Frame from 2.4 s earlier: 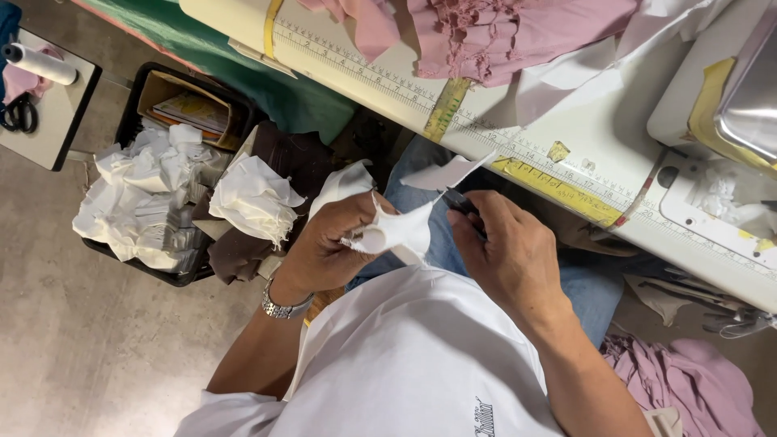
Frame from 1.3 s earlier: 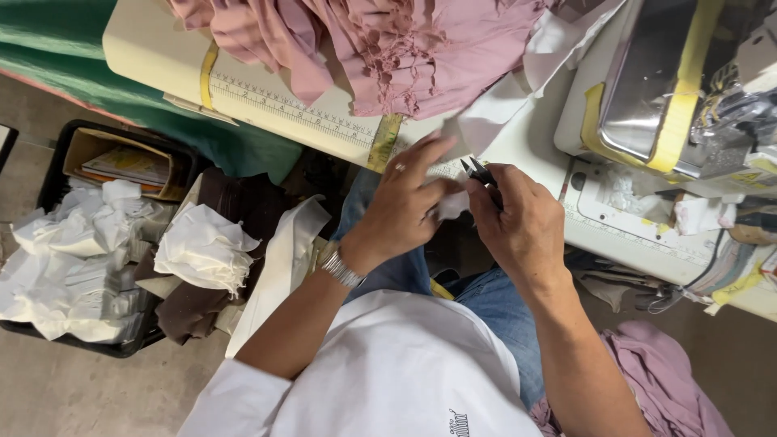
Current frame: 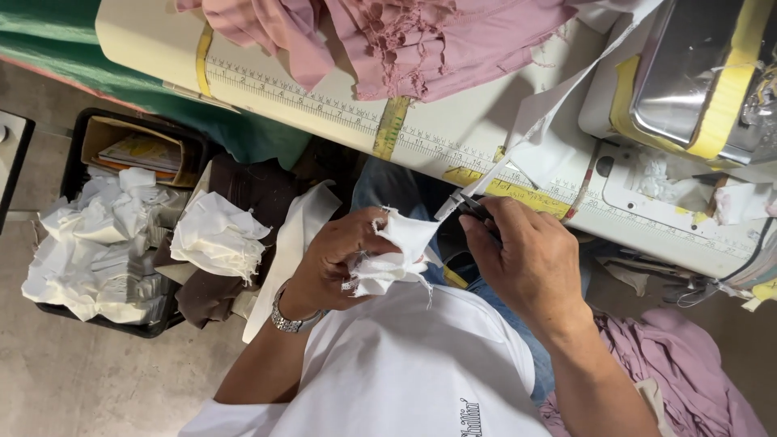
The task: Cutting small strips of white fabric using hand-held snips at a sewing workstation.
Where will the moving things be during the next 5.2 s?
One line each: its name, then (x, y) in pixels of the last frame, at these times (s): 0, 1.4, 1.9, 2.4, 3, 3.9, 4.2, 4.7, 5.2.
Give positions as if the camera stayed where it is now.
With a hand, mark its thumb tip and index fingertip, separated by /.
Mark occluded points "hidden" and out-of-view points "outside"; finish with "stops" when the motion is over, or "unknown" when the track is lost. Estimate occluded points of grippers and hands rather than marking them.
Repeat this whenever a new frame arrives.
black thread snips: (477, 211) (543, 156) hidden hidden (595, 168) (570, 190) (435, 248) (411, 255) (437, 233)
chain of linked white fabric pieces: (546, 115) (579, 80) (541, 148) (541, 148) (558, 86) (477, 111) (465, 141) stops
bunch of white fabric pieces: (395, 252) (442, 205) (300, 188) (209, 220) hidden hidden hidden hidden hidden
bunch of white fabric pieces: hidden hidden hidden hidden hidden (357, 225) (387, 254) (376, 245) (374, 230)
left hand: (390, 288)/(399, 251) (438, 213)/(452, 183) (303, 201)/(286, 170) (260, 249)/(255, 226) (537, 74)/(551, 56) (382, 224)/(400, 201) (386, 259)/(389, 251) (382, 272)/(376, 248) (383, 250)/(384, 240)
right hand: (473, 219)/(485, 216) (530, 156)/(547, 152) unknown

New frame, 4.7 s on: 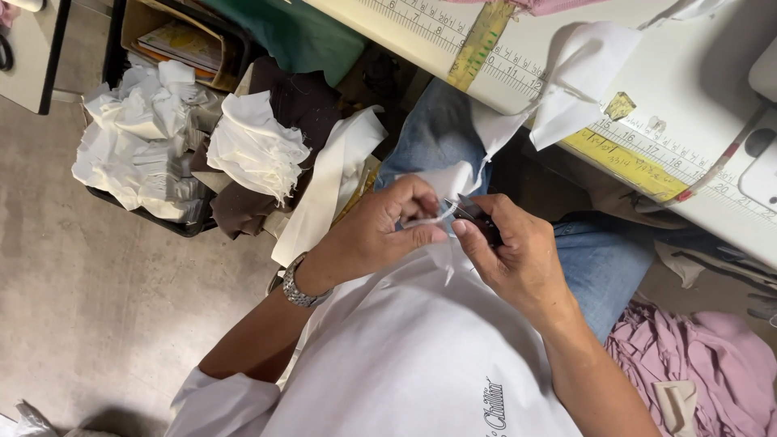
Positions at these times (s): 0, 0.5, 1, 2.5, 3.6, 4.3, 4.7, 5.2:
black thread snips: (476, 218) (507, 196) (492, 195) (602, 180) (617, 192) (635, 175) (642, 152) (775, 188)
chain of linked white fabric pieces: (573, 83) (578, 86) (583, 92) (686, 70) (681, 46) (679, 48) (685, 43) outside
bunch of white fabric pieces: (439, 200) (439, 183) (483, 199) (540, 195) (529, 184) (526, 192) (578, 168) (472, 30)
left hand: (441, 234)/(437, 204) (445, 207)/(449, 196) (494, 191)/(516, 166) (558, 190)/(593, 138) (527, 179)/(552, 163) (525, 187)/(547, 173) (576, 168)/(632, 103) (441, 72)/(447, 46)
right hand: (461, 221)/(465, 212) (500, 205)/(515, 195) (487, 207)/(498, 199) (586, 191)/(612, 178) (603, 206)/(634, 208) (620, 182)/(646, 177) (632, 154)/(654, 146) (757, 183)/(762, 193)

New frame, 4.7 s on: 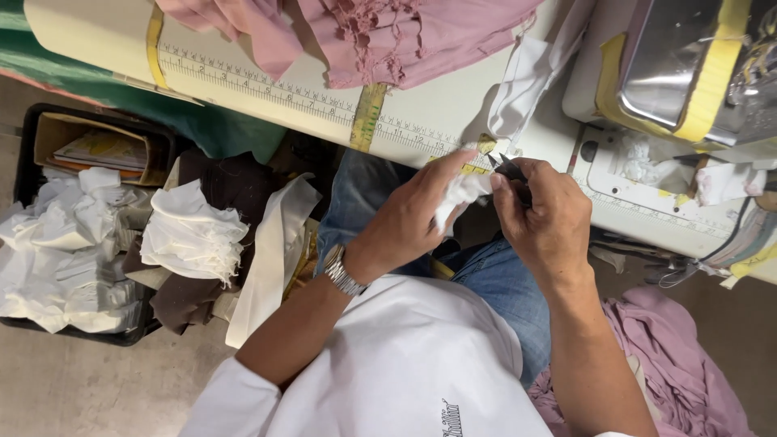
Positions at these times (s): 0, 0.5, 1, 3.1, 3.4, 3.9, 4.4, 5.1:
black thread snips: (509, 172) (603, 180) (402, 194) hidden (574, 138) (575, 140) (476, 209) (402, 233)
chain of linked white fabric pieces: (522, 87) (502, 11) (476, 62) (476, 62) (476, 62) (539, 0) (407, 120) (399, 128)
bunch of white fabric pieces: (461, 194) (350, 108) (311, 232) (174, 229) hidden hidden hidden hidden
bunch of white fabric pieces: hidden hidden hidden hidden hidden hidden (326, 247) (405, 206)
left hand: (462, 194)/(479, 140) (336, 142)/(332, 124) (313, 243)/(306, 233) (240, 248)/(209, 229) (286, 190)/(286, 176) (491, 26)/(498, 29) (332, 224)/(342, 215) (393, 220)/(404, 188)
right hand: (502, 175)/(516, 166) (589, 179)/(598, 185) (397, 203)/(407, 191) (565, 131)/(556, 145) (561, 139)/(570, 129) (565, 136)/(564, 139) (469, 215)/(477, 198) (397, 241)/(403, 232)

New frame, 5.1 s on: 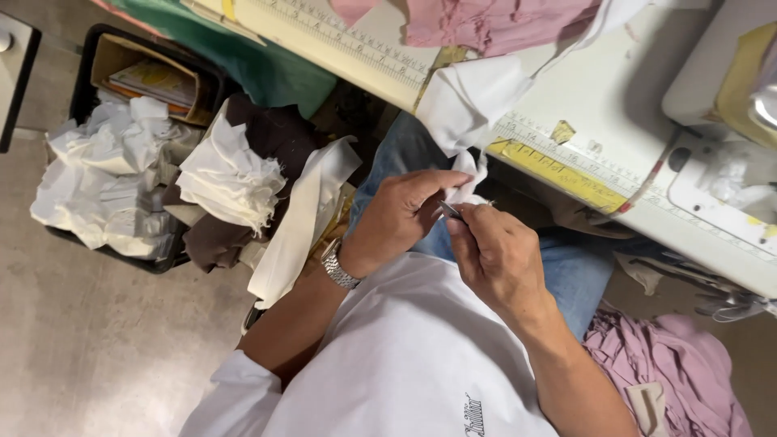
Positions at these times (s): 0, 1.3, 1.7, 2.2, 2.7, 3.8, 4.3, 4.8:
black thread snips: (453, 212) (531, 173) (582, 157) (570, 75) (528, 186) (571, 136) hidden hidden
chain of linked white fabric pieces: (480, 97) (584, 79) outside outside (697, 38) (649, 54) (583, 100) (583, 100)
bunch of white fabric pieces: (464, 185) (488, 201) (509, 157) (534, 142) (493, 224) (481, 166) (289, 129) (217, 159)
left hand: (447, 198)/(467, 165) (481, 197)/(507, 177) (495, 158)/(523, 150) (523, 141)/(536, 133) (522, 188)/(565, 139) (486, 167)/(492, 145) (266, 129)/(256, 122) (272, 191)/(245, 166)
right hand: (447, 220)/(453, 211) (520, 180)/(535, 179) (572, 169)/(588, 167) (566, 100)/(586, 96) (530, 195)/(536, 186) (563, 142)/(588, 155) unknown

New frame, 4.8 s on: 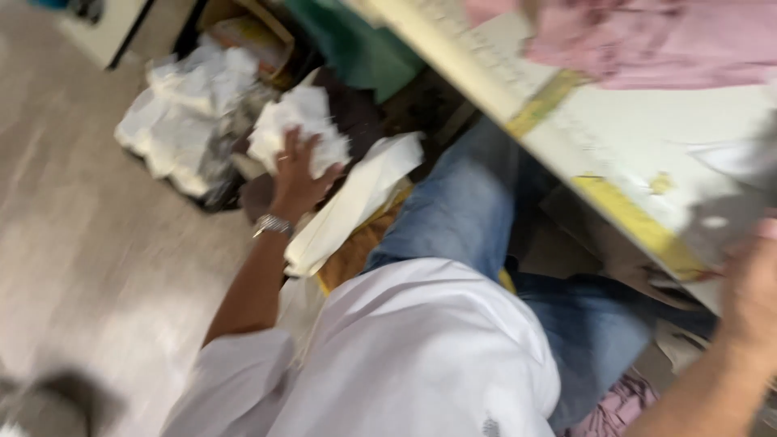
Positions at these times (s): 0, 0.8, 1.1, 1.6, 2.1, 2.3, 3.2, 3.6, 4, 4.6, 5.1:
black thread snips: hidden outside (699, 251) (493, 207) (532, 238) (536, 243) (703, 220) (639, 233) (627, 255) (609, 181) (530, 321)
chain of linked white fabric pieces: (743, 158) outside outside (704, 109) (748, 107) (776, 100) outside outside (750, 145) (750, 145) (771, 158)
bunch of white fabric pieces: hidden hidden (386, 126) (433, 204) (521, 200) (556, 221) (686, 178) (549, 256) (575, 246) (535, 247) (567, 266)
left hand: (339, 168)/(320, 138) outside (417, 162)/(421, 170) (428, 214)/(441, 219) (514, 237)/(510, 165) (563, 227)/(580, 216) (682, 184)/(756, 157) (568, 252)/(588, 253) (584, 246)/(605, 243) (537, 249)/(543, 244) (587, 259)/(602, 251)

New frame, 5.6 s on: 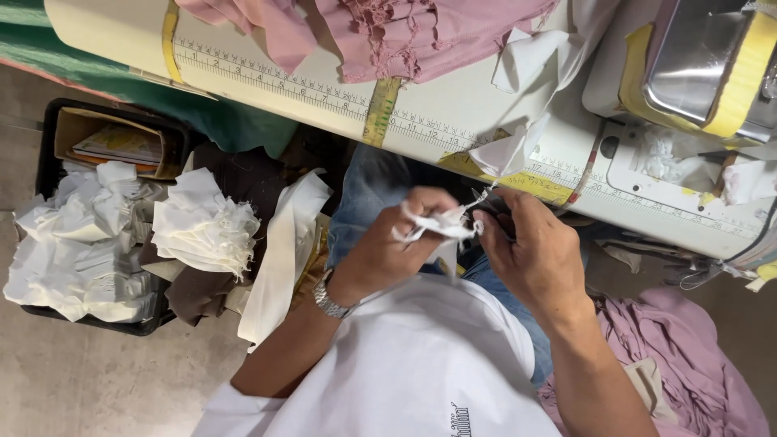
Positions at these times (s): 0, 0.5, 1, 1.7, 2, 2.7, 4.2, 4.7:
black thread snips: (493, 206) (572, 190) (506, 169) (595, 150) (557, 171) (529, 234) (497, 187) hidden
chain of linked white fabric pieces: (534, 91) (563, 65) (538, 86) (538, 86) (539, 104) (523, 123) (511, 97) (511, 97)
bunch of white fabric pieces: (439, 228) (453, 207) (458, 185) (396, 206) (466, 200) (467, 237) (448, 236) (138, 196)
left hand: (452, 232)/(459, 207) (423, 221)/(461, 201) (465, 192)/(488, 138) (404, 205)/(418, 190) (476, 208)/(494, 188) (476, 245)/(488, 236) (447, 253)/(455, 244) (133, 211)/(126, 197)
right hand: (484, 214)/(498, 193) (552, 200)/(570, 186) (499, 181)/(514, 163) (570, 153)/(599, 134) (545, 181)/(560, 172) (507, 243)/(511, 225) (498, 198)/(501, 192) unknown

